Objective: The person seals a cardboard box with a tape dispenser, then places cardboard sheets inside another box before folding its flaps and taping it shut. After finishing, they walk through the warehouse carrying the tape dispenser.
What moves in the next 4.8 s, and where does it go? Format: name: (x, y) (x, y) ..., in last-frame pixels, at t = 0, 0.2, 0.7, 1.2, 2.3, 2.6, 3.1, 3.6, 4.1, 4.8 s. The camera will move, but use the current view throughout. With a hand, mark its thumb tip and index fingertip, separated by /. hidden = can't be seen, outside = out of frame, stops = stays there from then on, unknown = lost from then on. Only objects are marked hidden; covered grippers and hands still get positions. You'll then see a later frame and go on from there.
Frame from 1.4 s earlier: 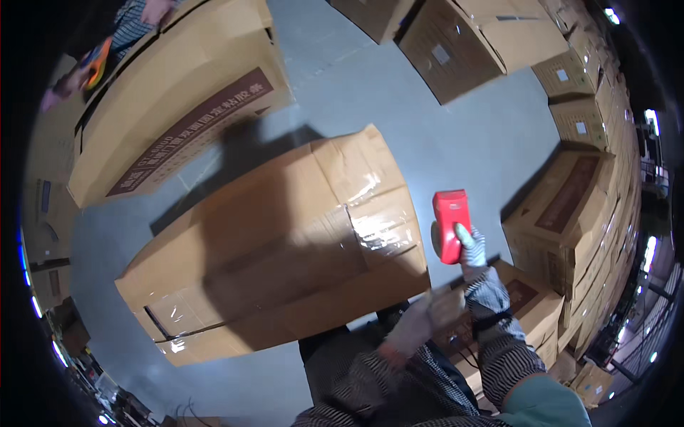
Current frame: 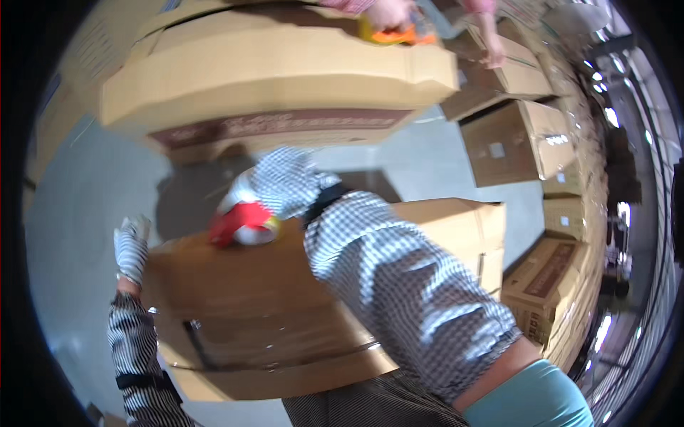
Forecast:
red tape dispenser: (244, 225) (405, 207) (539, 246) (442, 328) (541, 336) (493, 391) outside outside outside hidden
long taped cardboard box: (315, 301) (348, 288) (366, 284) (376, 270) (586, 269) (586, 269) hidden hidden hidden hidden
left hand: (135, 223)/(143, 216) (343, 210)/(336, 198) (479, 199)/(458, 204) (210, 272)/(204, 271) (513, 320)/(505, 318) (421, 349)/(415, 342) outside outside outside unknown
right hand: (251, 224)/(245, 204) (410, 198)/(407, 187) (525, 238)/(527, 228) (447, 338)/(448, 329) (532, 344)/(539, 339) (484, 402)/(486, 402) outside outside outside (113, 397)/(111, 389)

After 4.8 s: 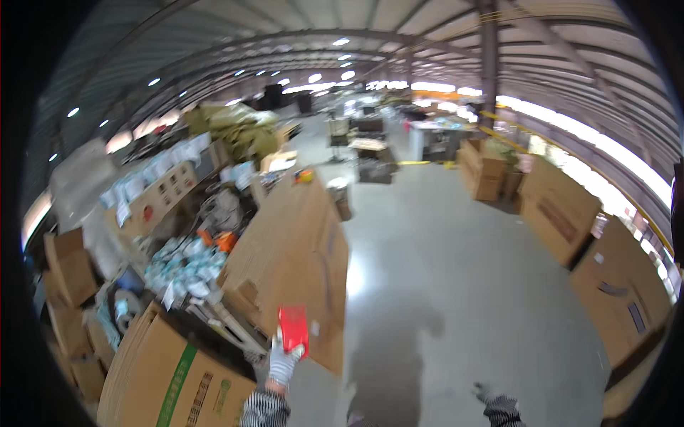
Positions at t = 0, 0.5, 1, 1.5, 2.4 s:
red tape dispenser: (293, 330) (262, 247) hidden hidden hidden
left hand: (303, 347)/(290, 331) (264, 254)/(257, 248) (322, 208)/(316, 211) (343, 168)/(342, 171) (399, 120)/(400, 122)
right hand: (472, 388)/(475, 382) (470, 329)/(476, 333) (420, 206)/(423, 208) (423, 194)/(427, 198) (420, 127)/(423, 130)

